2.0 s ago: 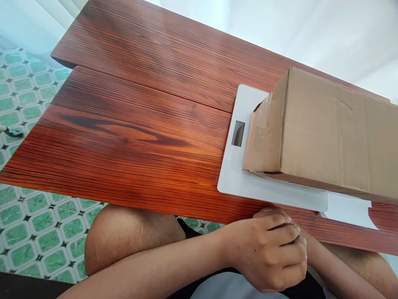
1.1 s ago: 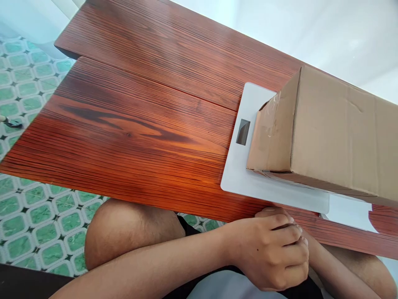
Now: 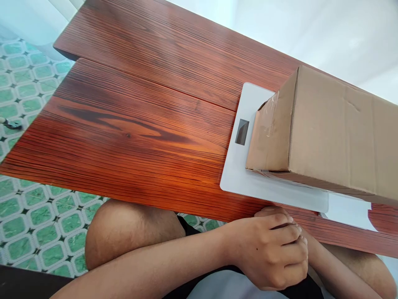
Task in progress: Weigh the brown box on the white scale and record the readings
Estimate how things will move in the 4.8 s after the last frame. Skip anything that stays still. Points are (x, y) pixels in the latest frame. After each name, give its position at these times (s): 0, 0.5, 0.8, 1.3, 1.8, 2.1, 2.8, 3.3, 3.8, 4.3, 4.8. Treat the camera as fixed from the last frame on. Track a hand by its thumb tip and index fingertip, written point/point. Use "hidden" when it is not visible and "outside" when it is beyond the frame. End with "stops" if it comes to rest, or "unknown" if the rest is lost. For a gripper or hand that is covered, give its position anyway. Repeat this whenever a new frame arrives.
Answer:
right hand: (285, 226)/(292, 220) (283, 224)/(294, 219) (283, 225)/(293, 219) (280, 224)/(297, 219) (285, 225)/(299, 221) (287, 224)/(302, 221) (285, 226)/(301, 222) (285, 226)/(301, 222) (279, 223)/(292, 217) (283, 226)/(294, 220) (283, 225)/(295, 221)

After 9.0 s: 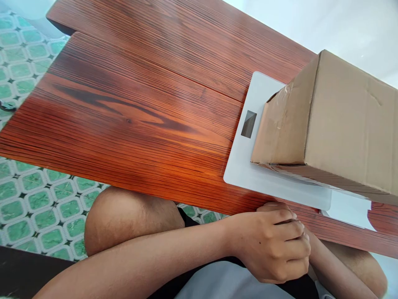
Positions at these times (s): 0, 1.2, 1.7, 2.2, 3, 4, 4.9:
brown cardboard box: (336, 127) (336, 127) (336, 127) (336, 127) (336, 127) (335, 140) (338, 131)
left hand: (307, 273)/(302, 257) (300, 276)/(303, 257) (300, 291)/(298, 257) (313, 290)/(331, 273) unknown

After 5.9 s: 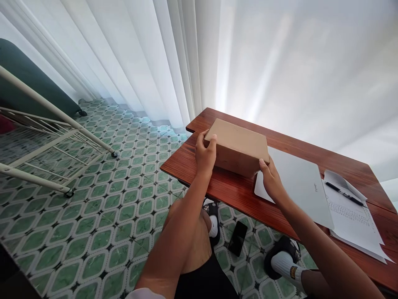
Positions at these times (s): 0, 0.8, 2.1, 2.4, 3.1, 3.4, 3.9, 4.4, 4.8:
brown cardboard box: (237, 147) (233, 149) (224, 146) stops
black pen: (345, 194) (345, 194) (345, 194) (345, 194) (345, 194) (345, 194) (342, 191) outside outside
left hand: (213, 135)/(211, 131) (208, 142)/(206, 134) (293, 214)/(301, 221) (294, 219)/(296, 224) (371, 273)/(383, 275) (384, 280)/outside (379, 279)/(391, 272) (377, 278)/(385, 269) (379, 279)/(383, 268)
right hand: (262, 158)/(260, 148) (256, 160)/(256, 150) (314, 196)/(306, 205) (331, 208)/(331, 220) (369, 202)/(362, 197) (355, 202)/(351, 195) (349, 197)/(350, 197) (375, 209)/(379, 209) (366, 214)/(376, 226)

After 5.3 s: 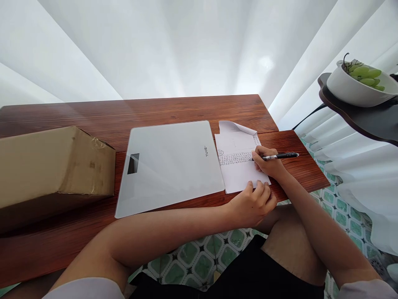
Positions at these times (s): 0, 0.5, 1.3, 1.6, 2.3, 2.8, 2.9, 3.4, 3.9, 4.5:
black pen: (275, 157) (275, 156) (275, 156) (275, 155) (249, 142) (244, 141) stops
left hand: (267, 209)/(270, 194) (266, 208)/(270, 194) (267, 208)/(270, 193) (267, 207)/(270, 193) (267, 208)/(271, 194) (265, 207)/(272, 194) (265, 206)/(272, 195) (271, 215)/(271, 210) (244, 219)/(245, 210) (104, 218)/(128, 202)
right hand: (252, 153)/(259, 161) (252, 153)/(260, 161) (253, 153)/(260, 162) (253, 153)/(261, 161) (256, 145)/(257, 139) (253, 138)/(251, 137) (249, 136)/(246, 140) (234, 144)/(239, 157) (227, 150)/(233, 162) (224, 161)/(233, 171)

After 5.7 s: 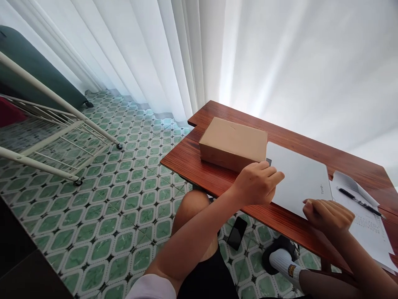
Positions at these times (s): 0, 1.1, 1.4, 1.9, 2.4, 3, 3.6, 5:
brown cardboard box: (234, 145) (236, 145) (236, 145) (236, 145) (237, 143) (247, 136) (273, 138) (331, 172)
left hand: (269, 180)/(275, 180) (210, 134)/(212, 125) (210, 134)/(209, 125) (211, 134)/(209, 127) (210, 133)/(207, 124) (215, 129)/(213, 116) (244, 141)/(244, 122) (291, 168)/(302, 159)

